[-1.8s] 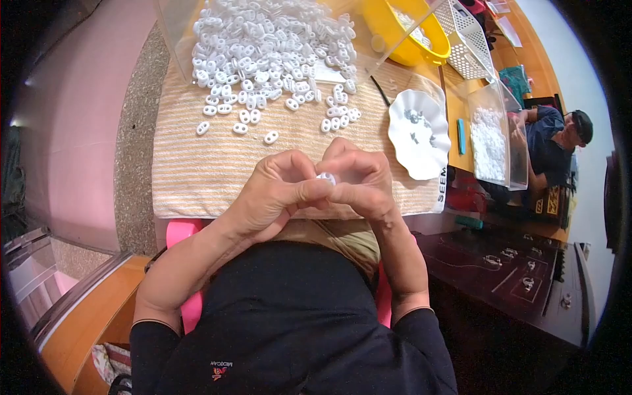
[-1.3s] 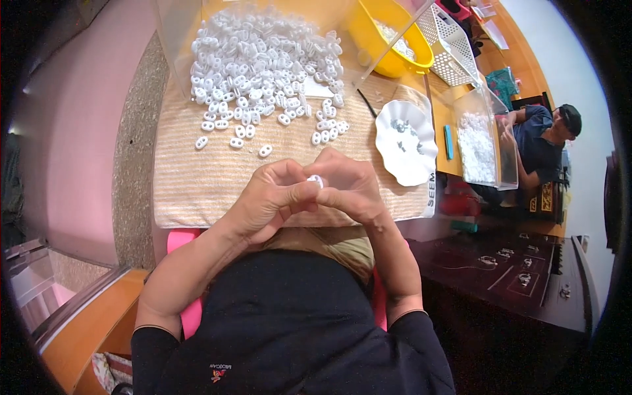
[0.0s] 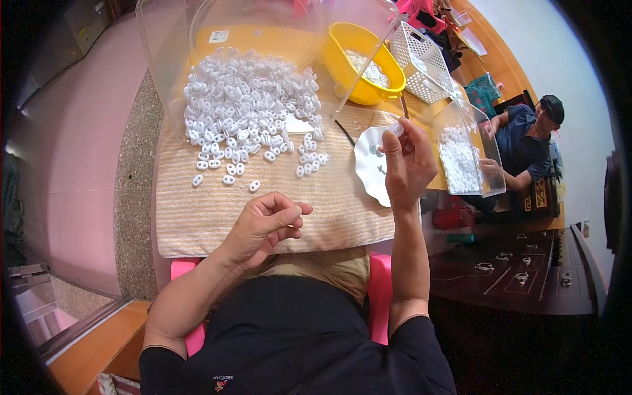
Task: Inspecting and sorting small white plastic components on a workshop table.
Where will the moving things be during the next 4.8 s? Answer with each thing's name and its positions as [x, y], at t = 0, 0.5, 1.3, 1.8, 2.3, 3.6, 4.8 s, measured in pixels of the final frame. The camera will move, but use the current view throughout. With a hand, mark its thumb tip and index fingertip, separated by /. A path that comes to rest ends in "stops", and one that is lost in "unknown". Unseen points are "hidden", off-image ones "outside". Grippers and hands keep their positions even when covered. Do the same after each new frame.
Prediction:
white plastic cord lock: [396, 129] [398, 128] [406, 124] [405, 130] [417, 124] hidden hidden
left hand: [294, 209]/[296, 211] [294, 209]/[294, 211] [291, 207]/[292, 208] [284, 203]/[281, 204] [280, 203]/[278, 202] [283, 205]/[282, 205] [299, 199]/[296, 202]
right hand: [385, 136]/[397, 123] [388, 134]/[400, 123] [397, 130]/[407, 120] [395, 134]/[406, 124] [410, 128]/[420, 119] [400, 81]/[404, 75] [316, 124]/[325, 123]

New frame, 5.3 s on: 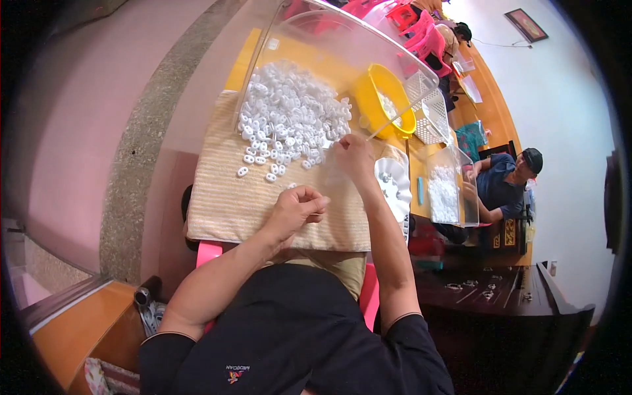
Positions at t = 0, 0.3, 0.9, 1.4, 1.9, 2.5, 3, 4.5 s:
small white plastic plunger: hidden hidden hidden [321, 193] [324, 208] [325, 213] stops
left hand: [327, 200]/[322, 202] [316, 188]/[317, 188] [314, 189]/[317, 188] [316, 197]/[320, 195] [322, 206]/[321, 202] [324, 213]/[324, 208] stops
right hand: [339, 143]/[341, 146] [328, 167]/[330, 166] [319, 193]/[318, 193] [326, 194]/[319, 194] [329, 206]/[324, 205] [396, 193]/[396, 187] [389, 192]/[389, 188] [384, 191]/[384, 188]

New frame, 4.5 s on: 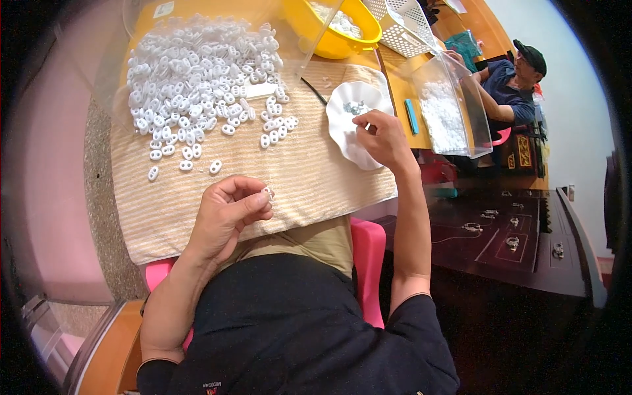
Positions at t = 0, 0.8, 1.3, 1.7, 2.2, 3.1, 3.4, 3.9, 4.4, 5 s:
right hand: [360, 131]/[359, 126] [281, 180]/[277, 180] [278, 184]/[273, 182] [275, 184]/[273, 182] [276, 186]/[274, 183] [277, 181]/[273, 183] [277, 182]/[273, 184] [273, 182]/[270, 186] [272, 180]/[267, 185] [275, 179]/[270, 180]

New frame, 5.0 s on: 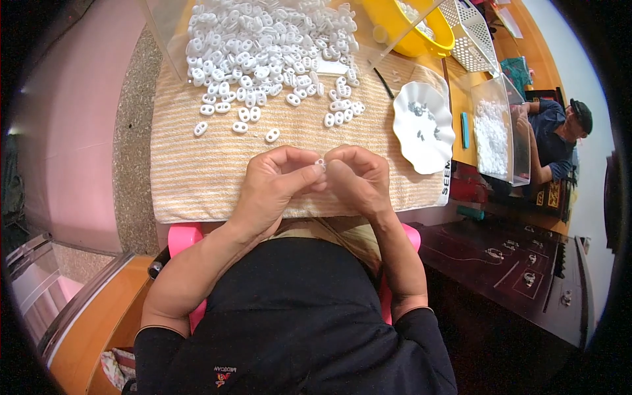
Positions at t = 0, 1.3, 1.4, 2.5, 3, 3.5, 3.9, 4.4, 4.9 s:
white oval two-hole housing: [339, 118] [339, 118] [339, 118] hidden hidden [336, 135] [334, 138] [333, 144] [331, 151]
right hand: [333, 162]/[327, 162] [348, 126]/[346, 117] [348, 126]/[346, 116] [348, 140]/[337, 123] [350, 146]/[340, 132] [342, 140]/[338, 130] [339, 143]/[337, 134] [347, 157]/[336, 138] [334, 165]/[327, 146]

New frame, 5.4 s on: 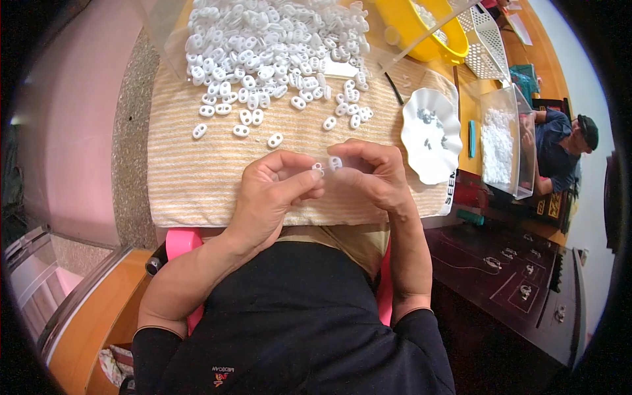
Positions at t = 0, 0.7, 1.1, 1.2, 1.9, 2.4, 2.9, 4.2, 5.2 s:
small white plastic plunger: [318, 169] [318, 169] [319, 169] [319, 169] [326, 170] [329, 172] [326, 186] hidden hidden
white oval two-hole housing: [336, 163] [331, 165] [328, 167] [328, 167] [333, 168] [334, 171] [331, 186] hidden hidden
left hand: [314, 175]/[313, 164] [314, 172]/[315, 165] [316, 171]/[318, 166] [316, 171]/[318, 166] [315, 170]/[317, 163] [323, 173]/[318, 175] [322, 187]/[319, 188] [322, 181]/[323, 175] [322, 175]/[323, 173]
right hand: [337, 173]/[330, 152] [333, 175]/[326, 155] [330, 178]/[322, 158] [330, 178]/[322, 158] [334, 179]/[327, 159] [331, 181]/[324, 163] [329, 196]/[323, 178] [488, 54]/[493, 49] [360, 135]/[356, 121]

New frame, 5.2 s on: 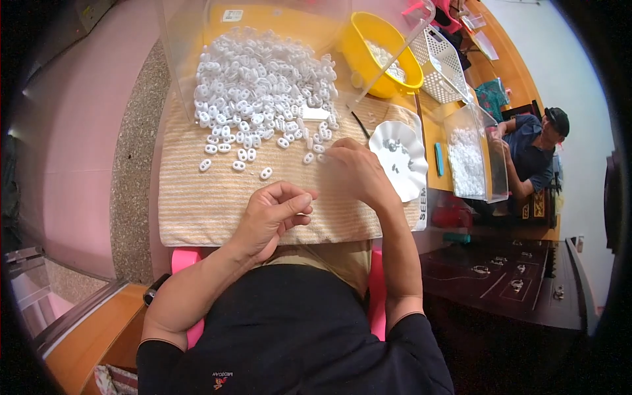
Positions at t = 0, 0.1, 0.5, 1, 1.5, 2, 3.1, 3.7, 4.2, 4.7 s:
right hand: [335, 166]/[331, 155] [335, 168]/[331, 156] [337, 161]/[332, 150] [339, 165]/[329, 150] [326, 181]/[321, 171] [312, 203]/[310, 191] [312, 196]/[310, 190] [311, 205]/[315, 196] [402, 173]/[403, 164] [401, 168]/[400, 163]

